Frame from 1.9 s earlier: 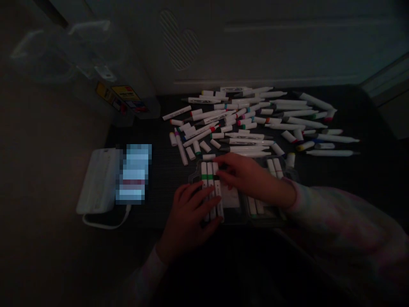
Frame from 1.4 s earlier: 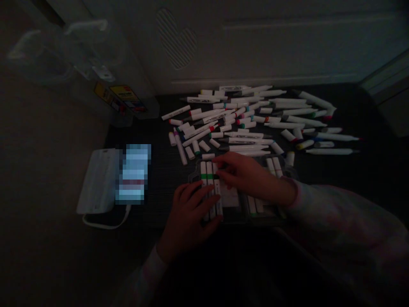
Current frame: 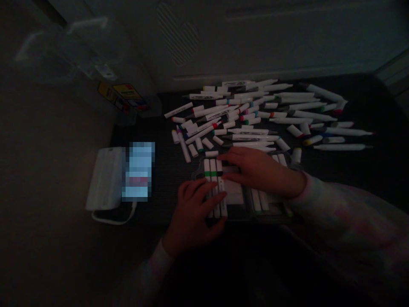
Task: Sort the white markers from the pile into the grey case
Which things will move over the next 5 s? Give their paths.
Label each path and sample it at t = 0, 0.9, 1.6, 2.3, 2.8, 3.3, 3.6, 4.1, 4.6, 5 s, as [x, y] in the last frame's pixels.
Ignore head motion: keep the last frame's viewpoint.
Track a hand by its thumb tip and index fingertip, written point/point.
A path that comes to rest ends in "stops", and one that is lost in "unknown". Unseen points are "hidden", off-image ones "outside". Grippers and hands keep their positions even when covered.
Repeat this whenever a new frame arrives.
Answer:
right hand: [225, 175]/[217, 160] [223, 176]/[216, 160] [226, 171]/[215, 158] [228, 168]/[217, 161] [270, 142]/[259, 147] [265, 154]/[253, 154] [259, 161]/[252, 160] [255, 163]/[248, 161] stops

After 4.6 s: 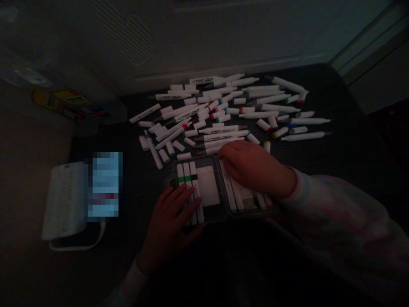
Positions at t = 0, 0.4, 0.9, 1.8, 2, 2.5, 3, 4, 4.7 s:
right hand: [226, 161]/[221, 160] [226, 160]/[221, 160] [226, 161]/[221, 161] [255, 146]/[249, 151] [253, 145]/[248, 151] [259, 139]/[251, 144] [258, 140]/[252, 143] [256, 147]/[249, 152] [248, 169]/[244, 175]

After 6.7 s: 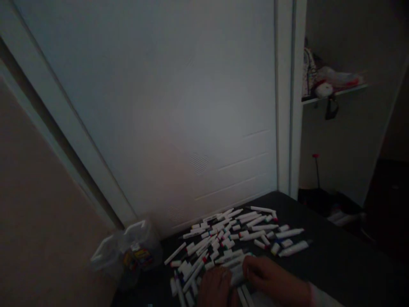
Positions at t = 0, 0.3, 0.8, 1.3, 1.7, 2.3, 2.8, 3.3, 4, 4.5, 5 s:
left hand: [233, 291]/[233, 278] [235, 301]/[239, 294] [246, 305]/[251, 302] outside outside outside outside outside outside unknown
right hand: [248, 275]/[246, 282] [271, 286]/[271, 295] [293, 291]/[288, 292] [291, 288]/[287, 289] [291, 288]/[287, 291] [290, 290]/[291, 296] [289, 291]/[290, 295] [293, 293]/[293, 296] [291, 294]/[291, 297] unknown

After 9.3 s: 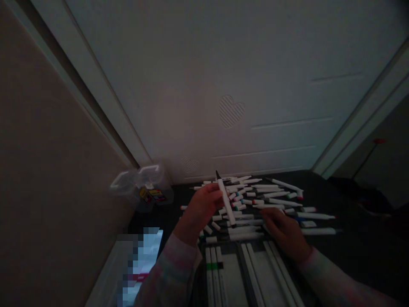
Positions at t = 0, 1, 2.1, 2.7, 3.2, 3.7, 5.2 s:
white marker with uncapped dark tip: [226, 200] hidden [260, 212] [316, 188] [315, 190] [320, 190] [271, 215]
right hand: [265, 215]/[259, 214] [266, 212]/[261, 211] [259, 219]/[260, 221] [302, 190]/[301, 192] [307, 191]/[315, 199] [310, 189]/[316, 197] [265, 215]/[266, 221]

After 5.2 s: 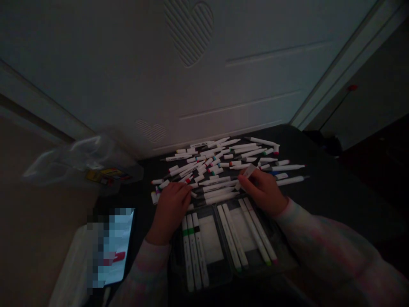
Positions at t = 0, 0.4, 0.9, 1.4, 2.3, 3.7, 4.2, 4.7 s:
white marker with uncapped dark tip: [245, 177] [243, 181] [234, 195] [206, 183] [189, 180] [184, 182] [186, 185] [188, 184]
left hand: [189, 193]/[193, 190] [189, 192]/[192, 188] [219, 216]/[221, 203] [209, 203]/[210, 198] [196, 193]/[192, 187] [190, 193]/[187, 186] [190, 194]/[187, 188] [192, 194]/[189, 189]
right hand: [239, 179]/[240, 184] [238, 183]/[239, 185] [229, 199]/[229, 196] [242, 179]/[239, 175] [246, 180]/[249, 182] [242, 182]/[239, 181] [249, 174]/[247, 175] [250, 181]/[252, 179]

